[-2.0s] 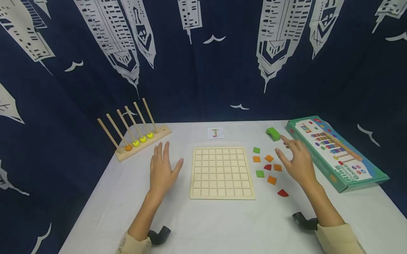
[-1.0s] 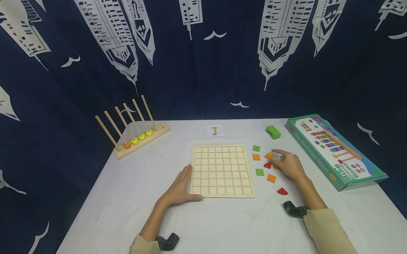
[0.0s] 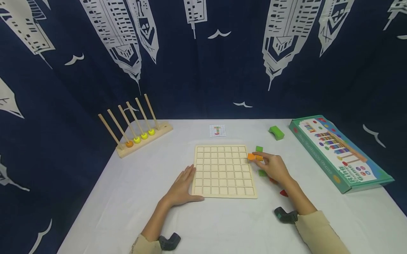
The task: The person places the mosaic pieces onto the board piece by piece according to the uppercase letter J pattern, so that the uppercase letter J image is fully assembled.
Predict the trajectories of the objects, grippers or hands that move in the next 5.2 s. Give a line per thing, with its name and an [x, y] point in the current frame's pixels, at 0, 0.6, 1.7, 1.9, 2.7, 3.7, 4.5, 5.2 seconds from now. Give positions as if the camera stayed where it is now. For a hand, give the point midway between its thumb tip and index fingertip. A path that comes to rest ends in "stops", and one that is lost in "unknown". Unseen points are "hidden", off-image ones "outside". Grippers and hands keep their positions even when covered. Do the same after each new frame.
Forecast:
orange square tile: [251, 157] [216, 155] stops
green square tile: [259, 149] [259, 149] [259, 149] [259, 149] [253, 150] [222, 154] stops
right hand: [257, 157] [223, 154] [244, 152] [259, 148] [259, 150] [226, 154] [248, 155] [265, 157]

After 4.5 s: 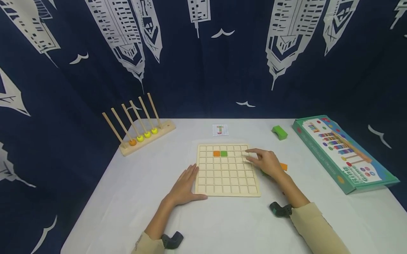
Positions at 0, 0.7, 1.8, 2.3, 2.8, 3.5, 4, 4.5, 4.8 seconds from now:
orange square tile: [261, 158] [261, 157] [238, 156] [231, 153] stops
right hand: [250, 154] [268, 157] [243, 156] [237, 153] [237, 153] [268, 163] [287, 165] [290, 167] [282, 166]

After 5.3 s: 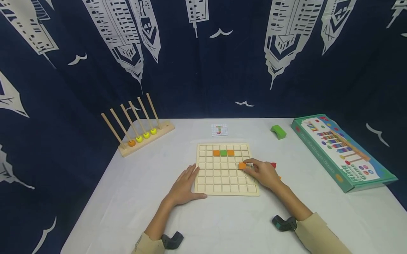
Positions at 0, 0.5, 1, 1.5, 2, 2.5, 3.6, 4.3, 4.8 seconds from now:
orange square tile: [242, 166] [226, 158] stops
green square tile: [264, 172] [264, 172] [264, 172] [264, 172] [264, 172] [264, 171] [230, 165] [224, 164] [224, 164]
right hand: [248, 166] [231, 158] [229, 157] [235, 158] [264, 162] [269, 171] [235, 166] [229, 164] [247, 166]

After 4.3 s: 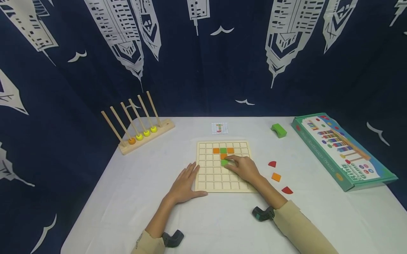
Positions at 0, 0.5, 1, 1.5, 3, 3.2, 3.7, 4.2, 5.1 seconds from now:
orange square tile: [276, 177] [276, 177] [276, 177] [276, 176] [228, 168] stops
right hand: [229, 163] [247, 164] [278, 172] [282, 178] [232, 169] [231, 170] [230, 170] [258, 164] [278, 163]

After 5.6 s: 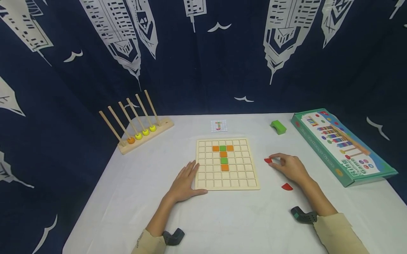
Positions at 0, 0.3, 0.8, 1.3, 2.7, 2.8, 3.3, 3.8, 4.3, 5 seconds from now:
red quarter-circle tile: [268, 161] [268, 161] [258, 163] [228, 175] stops
red quarter-circle tile: [287, 187] [287, 187] [287, 187] [287, 187] [287, 187] [287, 187] [286, 185] [268, 164] [266, 163] [225, 172]
right hand: [274, 162] [273, 163] [262, 164] [231, 175] [281, 178] [285, 180] [290, 185] [272, 165] [273, 165] [230, 174]

